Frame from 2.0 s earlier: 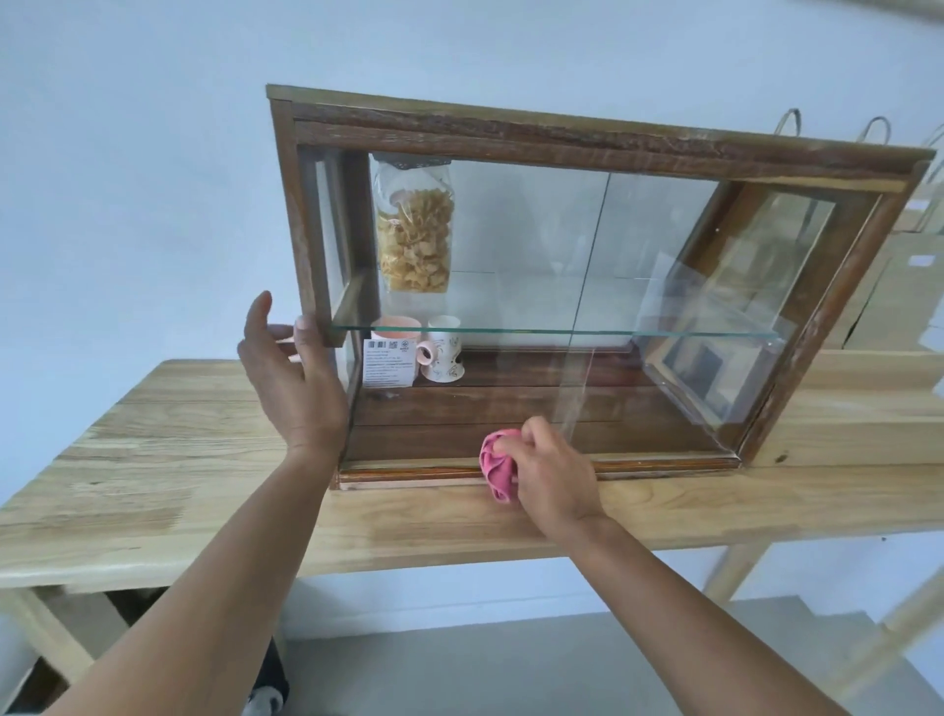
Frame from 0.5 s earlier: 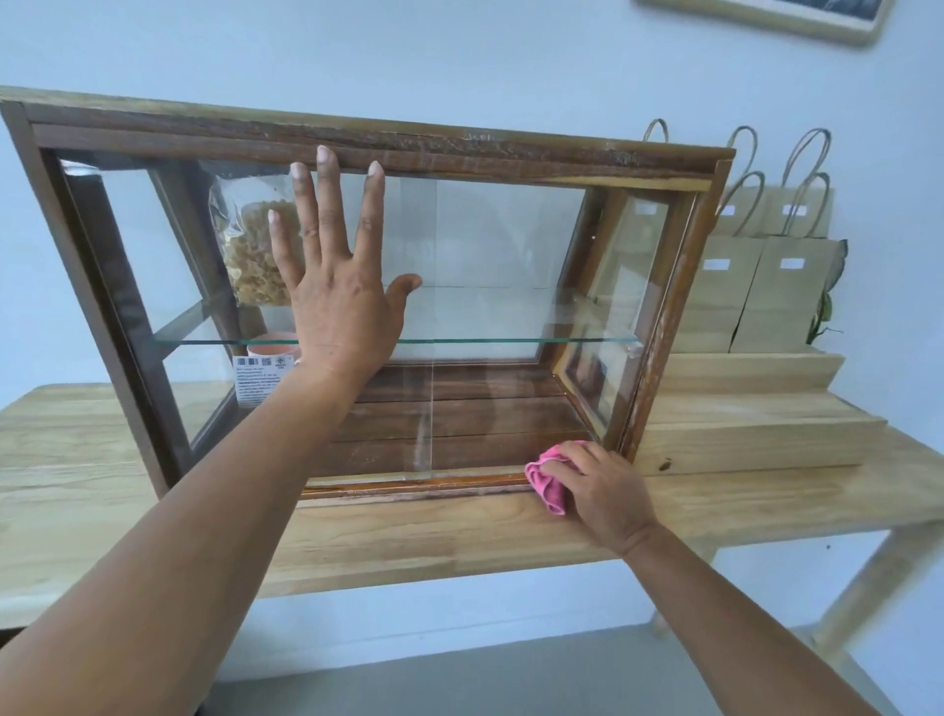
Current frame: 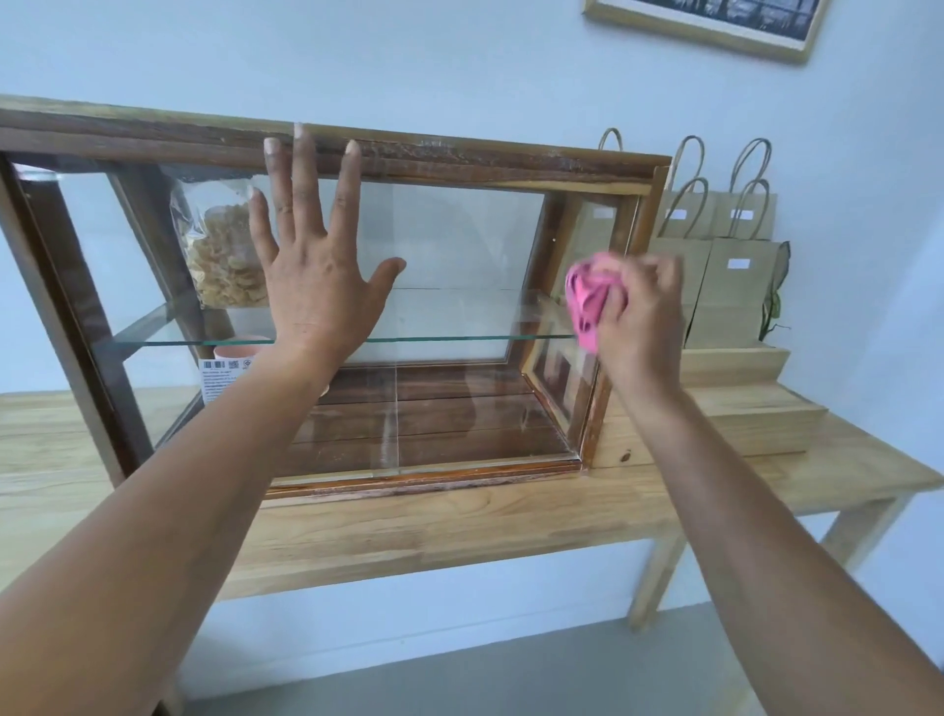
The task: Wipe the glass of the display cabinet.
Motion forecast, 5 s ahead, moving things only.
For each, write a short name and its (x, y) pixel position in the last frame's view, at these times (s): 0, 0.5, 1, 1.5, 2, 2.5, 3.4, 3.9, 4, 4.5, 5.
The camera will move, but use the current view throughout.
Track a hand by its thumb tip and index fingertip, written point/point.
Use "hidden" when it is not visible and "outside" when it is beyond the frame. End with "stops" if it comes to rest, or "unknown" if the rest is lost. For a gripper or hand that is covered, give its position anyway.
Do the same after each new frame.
pink cleaning cloth: (588, 301) (564, 362) (533, 439) (469, 389) (480, 277) (463, 440) (535, 428) (467, 328) (425, 341) (422, 442) (579, 324)
left hand: (392, 251)/(341, 145) (400, 274)/(352, 174) (402, 275)/(357, 174) (368, 284)/(339, 189) (353, 293)/(339, 209) (354, 296)/(341, 209) (355, 298)/(341, 208) (353, 298)/(342, 208) (354, 298)/(341, 208) (359, 303)/(336, 212) (385, 317)/(356, 221)
right hand: (605, 284)/(594, 263) (563, 367)/(571, 346) (540, 445)/(547, 429) (502, 376)/(512, 358) (461, 290)/(497, 256) (473, 441)/(463, 424) (548, 430)/(545, 411) (463, 343)/(493, 301) (424, 356)/(448, 310) (435, 435)/(427, 412) (576, 333)/(595, 324)

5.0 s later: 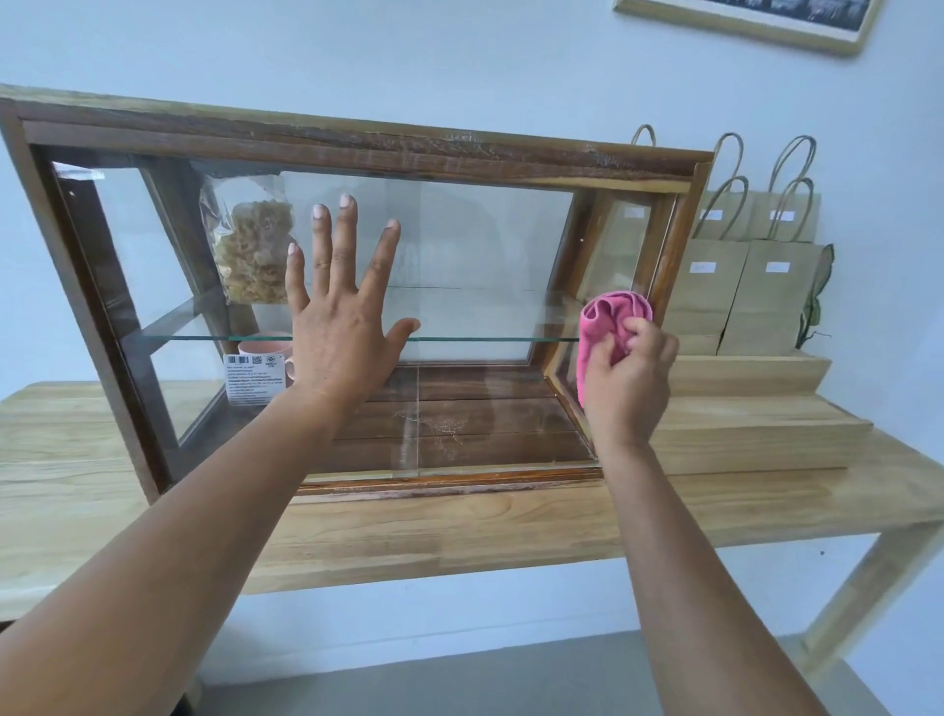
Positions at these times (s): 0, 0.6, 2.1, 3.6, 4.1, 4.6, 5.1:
pink cleaning cloth: (608, 328) (432, 364) (595, 351) (462, 469) (555, 460) (561, 340) (439, 460)
left hand: (408, 316)/(382, 219) (377, 309)/(359, 218) (271, 316)/(190, 223) (375, 392)/(323, 296) (403, 391)/(363, 294) (386, 375)/(343, 280) (387, 377)/(343, 283)
right hand: (605, 337)/(624, 329) (440, 377)/(449, 359) (579, 364)/(608, 344) (476, 478)/(442, 466) (588, 471)/(559, 449) (582, 362)/(574, 320) (453, 472)/(417, 454)

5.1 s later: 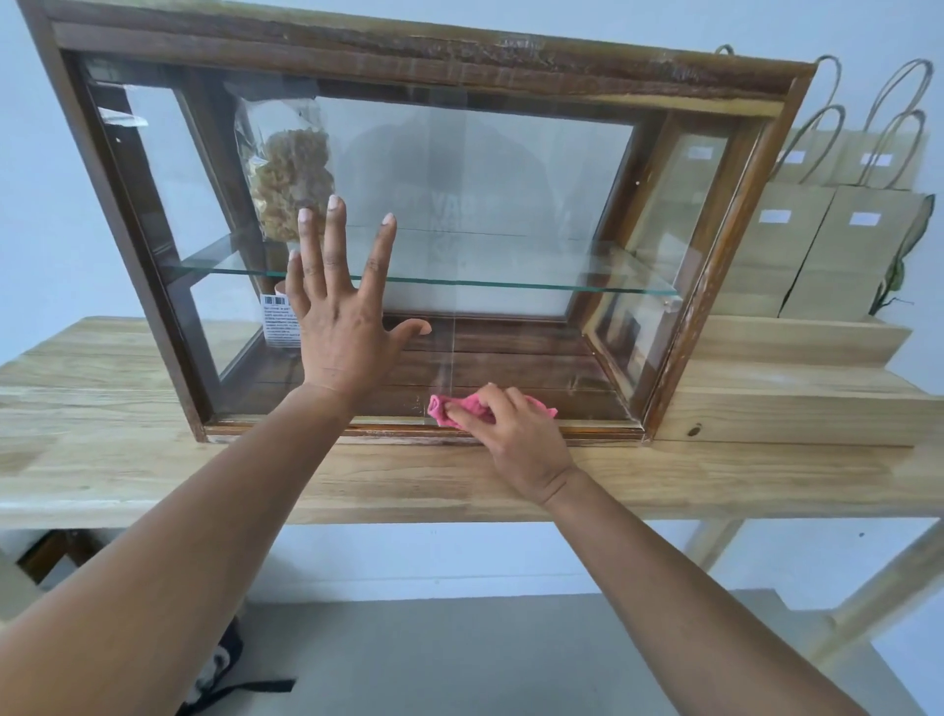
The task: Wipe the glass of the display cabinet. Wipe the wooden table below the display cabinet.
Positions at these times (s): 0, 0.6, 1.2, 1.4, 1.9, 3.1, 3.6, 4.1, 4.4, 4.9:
pink cleaning cloth: (472, 409) (594, 396) (595, 399) (507, 403) (375, 368) (330, 420) (213, 432) (392, 453) (607, 456) (555, 457)
left hand: (423, 321)/(380, 217) (422, 321)/(377, 219) (307, 360)/(185, 294) (294, 376)/(185, 309) (270, 392)/(181, 320) (171, 440)/(171, 367) (176, 448)/(162, 371) (239, 469)/(266, 452) (361, 459)/(377, 459) (368, 456)/(377, 458)
right hand: (486, 422)/(450, 402) (623, 411)/(600, 382) (596, 414)/(612, 393) (507, 411)/(522, 393) (399, 381)/(388, 365) (352, 450)/(332, 418) (219, 455)/(207, 435) (377, 493)/(376, 453) (598, 482)/(594, 452) (500, 485)/(516, 449)

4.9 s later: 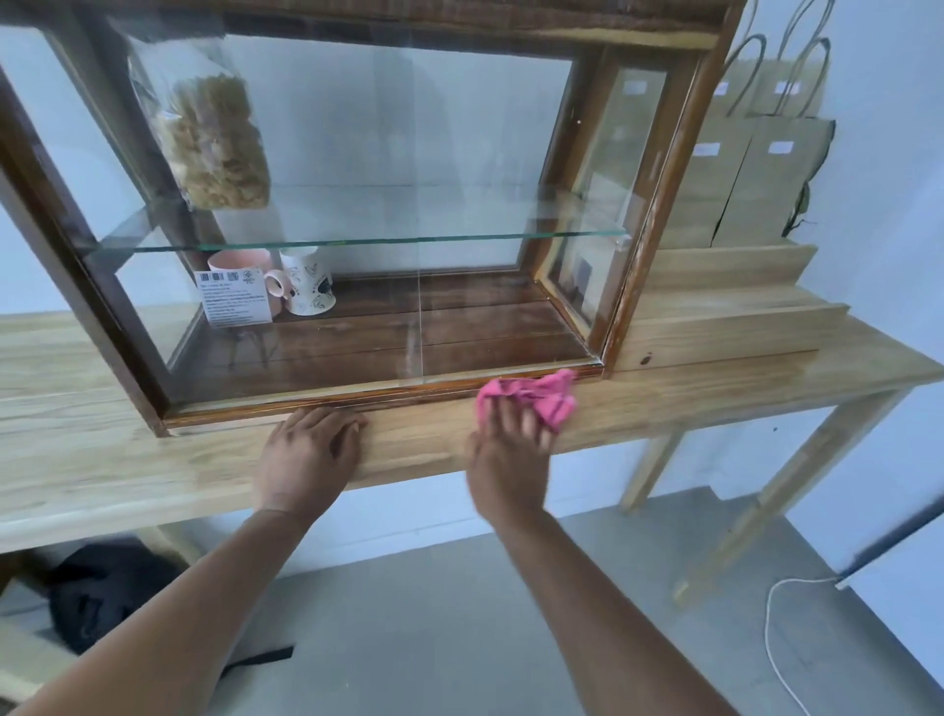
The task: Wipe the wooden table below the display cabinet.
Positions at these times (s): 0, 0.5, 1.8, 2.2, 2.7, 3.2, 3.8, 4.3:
pink cleaning cloth: (528, 400) (602, 362) (259, 398) (210, 421) (478, 411) (473, 422) (477, 423) (445, 423)
left hand: (349, 425)/(357, 426) (182, 445)/(190, 427) (112, 456)/(153, 384) (122, 452)/(151, 391) (242, 486)/(240, 444) (356, 457)/(356, 433) (366, 449)/(362, 425) (175, 490)/(192, 474)
right hand: (480, 433)/(490, 398) (611, 364)/(605, 347) (221, 416)/(232, 394) (181, 459)/(185, 458) (474, 426)/(475, 400) (469, 461)/(456, 429) (453, 465)/(448, 427) (404, 447)/(423, 421)

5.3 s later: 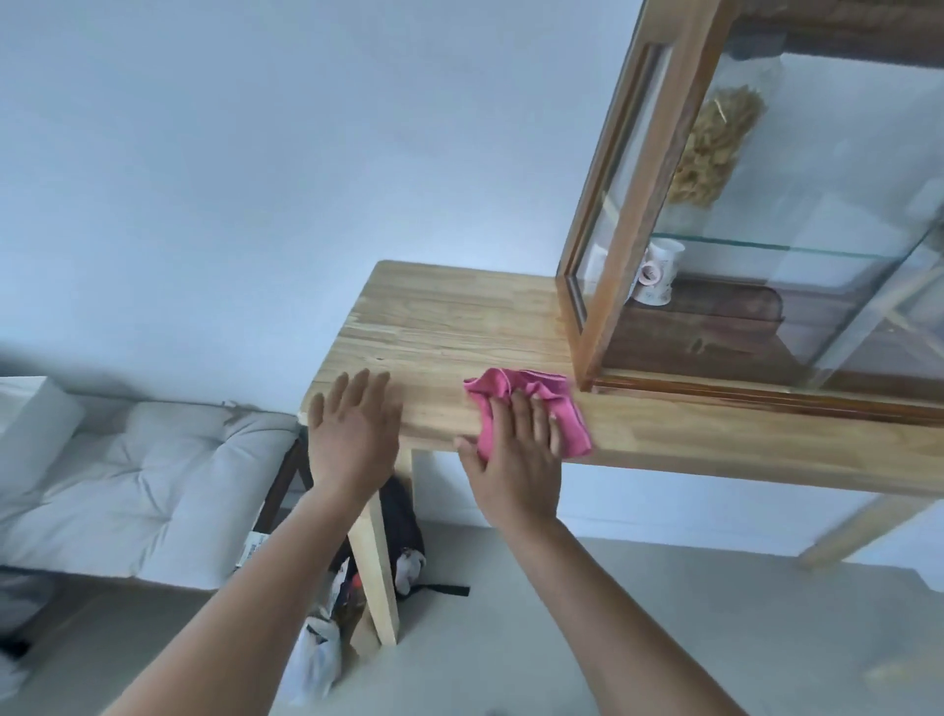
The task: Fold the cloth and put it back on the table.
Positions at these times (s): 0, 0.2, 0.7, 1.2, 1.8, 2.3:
pink cleaning cloth: (527, 406) (483, 396) (473, 396) (420, 367) (404, 384) (409, 385)
left hand: (385, 401)/(383, 374) (364, 399)/(379, 377) (455, 418)/(456, 368) (373, 307)/(384, 327) (366, 346)/(364, 315) (394, 361)/(387, 339)
right hand: (467, 442)/(497, 404) (467, 452)/(453, 409) (459, 368)/(448, 360) (466, 309)/(460, 319) (433, 341)/(438, 316) (420, 365)/(430, 342)

